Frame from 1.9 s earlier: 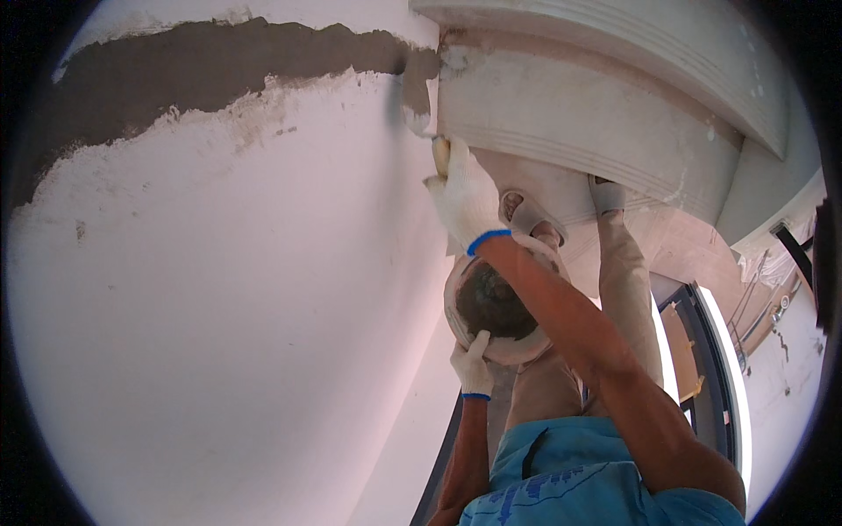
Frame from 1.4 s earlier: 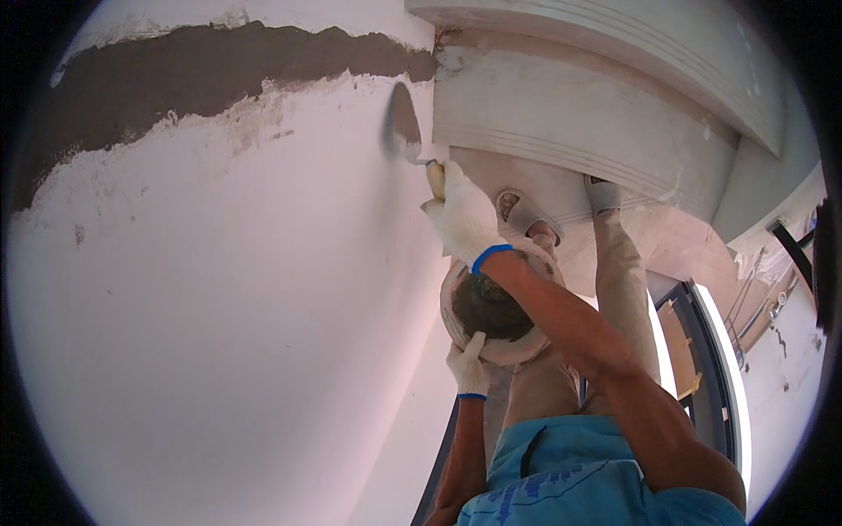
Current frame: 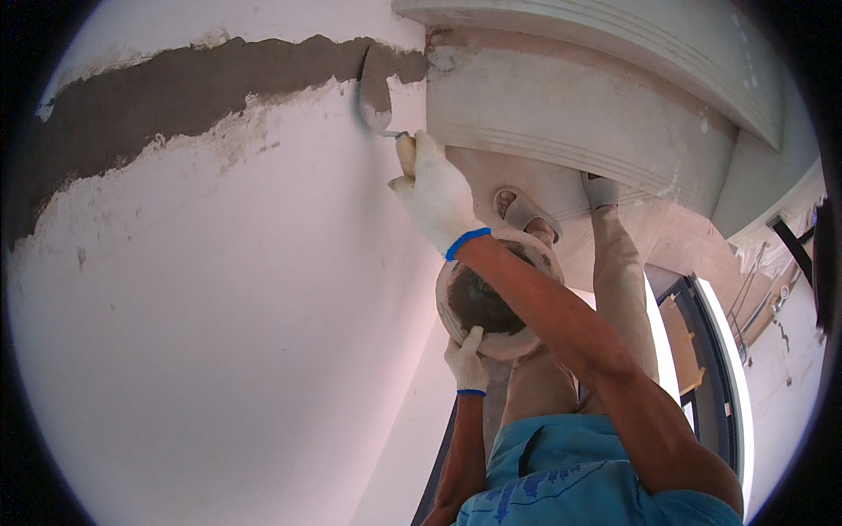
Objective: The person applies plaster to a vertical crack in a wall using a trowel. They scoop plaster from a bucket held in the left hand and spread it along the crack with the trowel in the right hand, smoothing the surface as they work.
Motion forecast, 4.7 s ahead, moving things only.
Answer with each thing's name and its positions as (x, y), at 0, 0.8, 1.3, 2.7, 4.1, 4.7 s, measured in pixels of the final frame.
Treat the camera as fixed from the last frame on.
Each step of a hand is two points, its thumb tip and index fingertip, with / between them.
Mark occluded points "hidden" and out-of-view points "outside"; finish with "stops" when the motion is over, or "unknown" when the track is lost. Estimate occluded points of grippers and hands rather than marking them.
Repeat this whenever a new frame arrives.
trowel with wooden handle: (379, 113) (397, 155) (399, 112) (406, 138) (425, 142) (407, 148)
round plaster bucket: (499, 295) (507, 288) (538, 260) (569, 238) stops
left hand: (478, 329)/(471, 319) (484, 323)/(476, 312) (506, 292)/(499, 284) (538, 278)/(523, 265) (539, 278)/(523, 268) (528, 278)/(523, 269)
right hand: (400, 185)/(415, 149) (424, 221)/(437, 191) (416, 182)/(435, 125) (425, 201)/(441, 152) (437, 200)/(451, 163) (429, 206)/(441, 158)

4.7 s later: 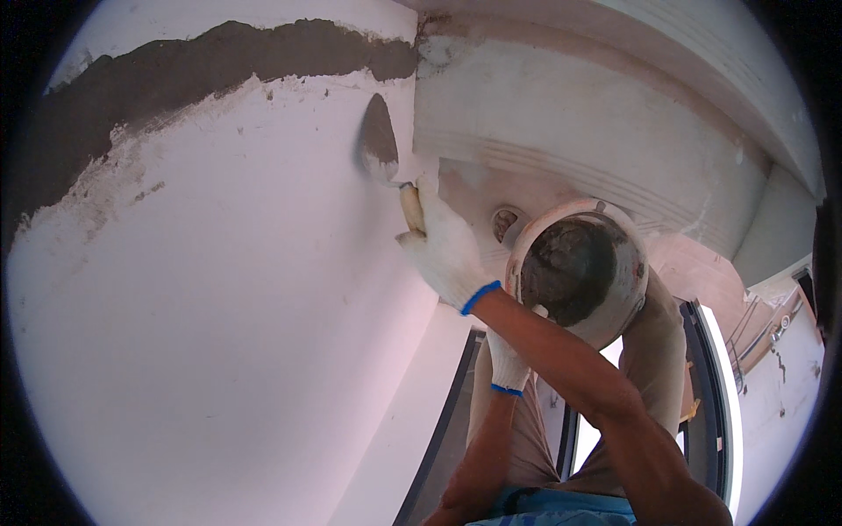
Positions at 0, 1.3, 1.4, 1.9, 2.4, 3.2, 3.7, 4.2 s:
trowel with wooden handle: (383, 159) (409, 132) (422, 108) (402, 101) (382, 137) (411, 127) (417, 110) (421, 103)
left hand: (523, 317)/(518, 304) (533, 315)/(522, 302) (541, 306)/(531, 295) (540, 305)/(531, 293) (529, 312)/(523, 305) (535, 307)/(527, 295) stops
right hand: (406, 235)/(426, 174) (421, 208)/(440, 161) (427, 174)/(446, 134) (405, 160)/(419, 134) (397, 212)/(420, 155) (423, 194)/(439, 152) (426, 157)/(430, 129) (439, 145)/(438, 125)

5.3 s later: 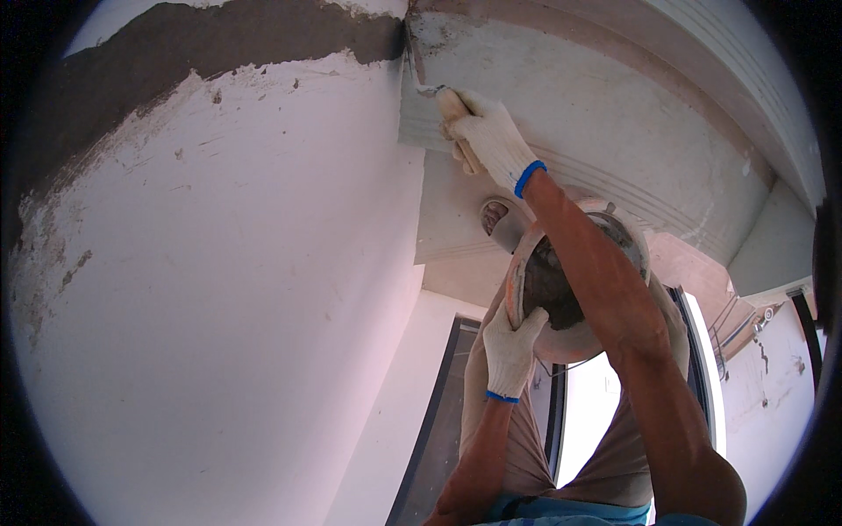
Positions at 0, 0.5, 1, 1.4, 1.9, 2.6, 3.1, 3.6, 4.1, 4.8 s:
trowel with wooden handle: (421, 83) (424, 90) (504, 115) (620, 142) (586, 142) (618, 149) (720, 218) (703, 359) (699, 323) (675, 283)
round plaster bucket: (576, 277) (577, 276) (573, 282) (572, 276) (573, 272) (576, 263) (575, 260) (568, 252) (572, 257) (578, 264)
left hand: (543, 309)/(533, 296) (542, 308)/(531, 295) (538, 311)/(526, 297) (540, 310)/(526, 294) (540, 306)/(527, 292) (543, 298)/(531, 283) (537, 294)/(522, 277) (531, 290)/(512, 269) (538, 293)/(518, 271) (547, 300)/(531, 283)
right hand: (449, 129)/(440, 99) (450, 145)/(441, 115) (572, 200)/(546, 151) (673, 253)/(651, 193) (650, 216)/(650, 157) (676, 224)/(664, 168) (728, 308)/(719, 257) (700, 394)/(710, 384) (710, 360)/(723, 342) (694, 332)/(708, 293)

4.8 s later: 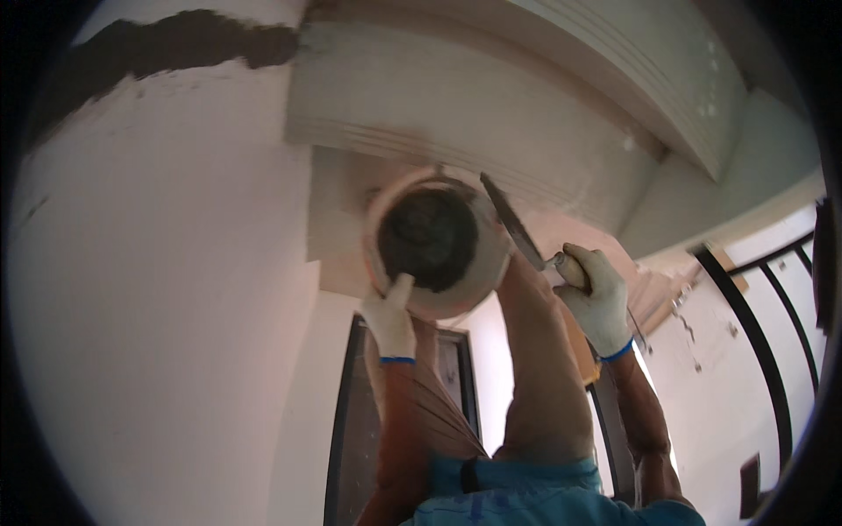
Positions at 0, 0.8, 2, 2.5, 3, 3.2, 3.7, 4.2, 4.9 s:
trowel with wooden handle: (530, 245) (330, 98) (300, 92) (303, 96) (307, 82) (299, 82) (300, 97) (291, 93) (272, 113)
round plaster bucket: (435, 242) (445, 256) (451, 251) stops
left hand: (408, 275)/(395, 264) (419, 286)/(409, 275) (421, 288)/(404, 273) (421, 285)/(406, 270) (419, 285)/(407, 272) (419, 285)/(405, 272) (417, 284)/(402, 269) (416, 283)/(403, 270) (406, 288)/(399, 285)
right hand: (561, 287)/(568, 249) (361, 140)/(363, 110) (309, 136)/(322, 121) (307, 151)/(328, 129) (317, 132)/(333, 115) (307, 140)/(322, 116) (313, 155)/(326, 122) (304, 162)/(321, 118) (288, 187)/(311, 133)

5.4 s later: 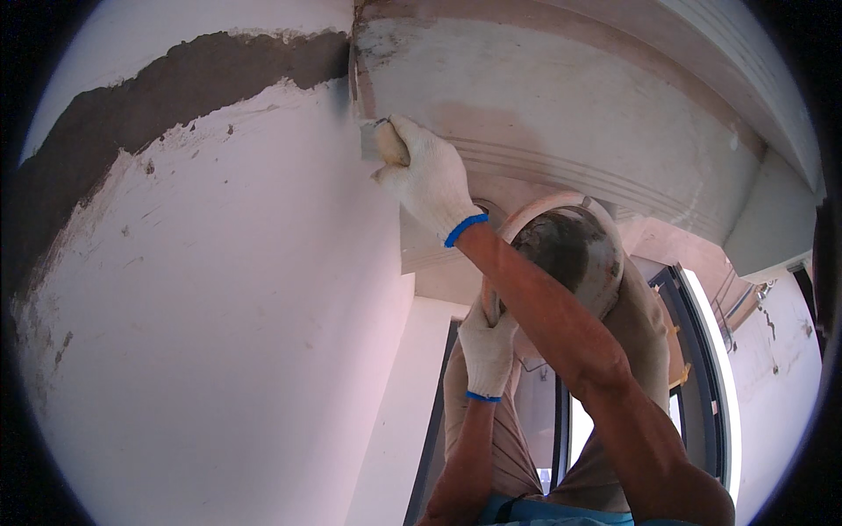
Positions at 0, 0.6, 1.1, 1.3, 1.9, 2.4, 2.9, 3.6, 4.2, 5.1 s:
trowel with wooden handle: (360, 105) (337, 131) (309, 139) (330, 138) (323, 146) (249, 234) (210, 227) (203, 287) (241, 403) (660, 420)
round plaster bucket: (553, 264) (555, 266) (555, 268) (556, 267) (555, 267) (558, 271) (555, 266) (556, 261) (549, 265) (529, 356)
left hand: (513, 305)/(500, 293) (515, 313)/(502, 308) (520, 310)/(498, 293) (516, 314)/(490, 295) (515, 311)/(500, 288) (526, 296)/(509, 275) (528, 296)/(499, 270) (513, 289)/(490, 265) (500, 305)/(486, 281) (485, 402)/(466, 367)
right hand: (379, 174)/(391, 130) (368, 219)/(386, 149) (354, 231)/(362, 159) (367, 229)/(378, 155) (359, 248)/(374, 166) (339, 321)/(323, 237) (318, 318)/(286, 247) (332, 345)/(275, 292) (369, 435)/(309, 413) (680, 471)/(691, 429)

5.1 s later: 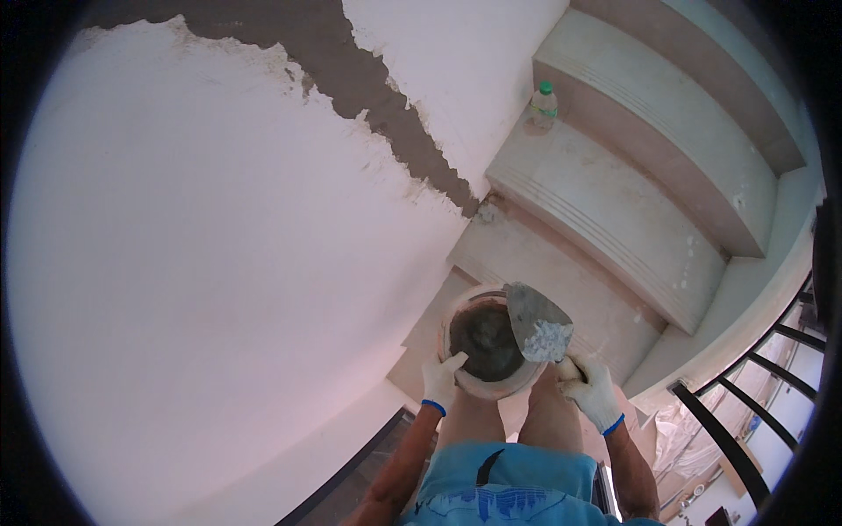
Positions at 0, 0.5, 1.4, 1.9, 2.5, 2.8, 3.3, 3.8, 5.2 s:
trowel with wooden handle: (543, 334) (525, 299) (419, 176) (410, 165) (415, 171) (403, 187) (400, 190) (399, 180) (402, 147)
round plaster bucket: (491, 341) (481, 353) (404, 411) (393, 451) (378, 447) (377, 445) (375, 444) (378, 447) (381, 448)
left hand: (463, 355)/(458, 343) (451, 370)/(447, 359) (383, 437)/(377, 426) (377, 477)/(372, 468) (361, 472)/(361, 465) stops
right hand: (562, 384)/(561, 355) (543, 369)/(548, 322) (437, 238)/(454, 216) (422, 216)/(437, 198) (420, 231)/(439, 221) (417, 239)/(430, 227) (415, 243)/(429, 231) (406, 243)/(421, 231) (415, 208)/(432, 197)

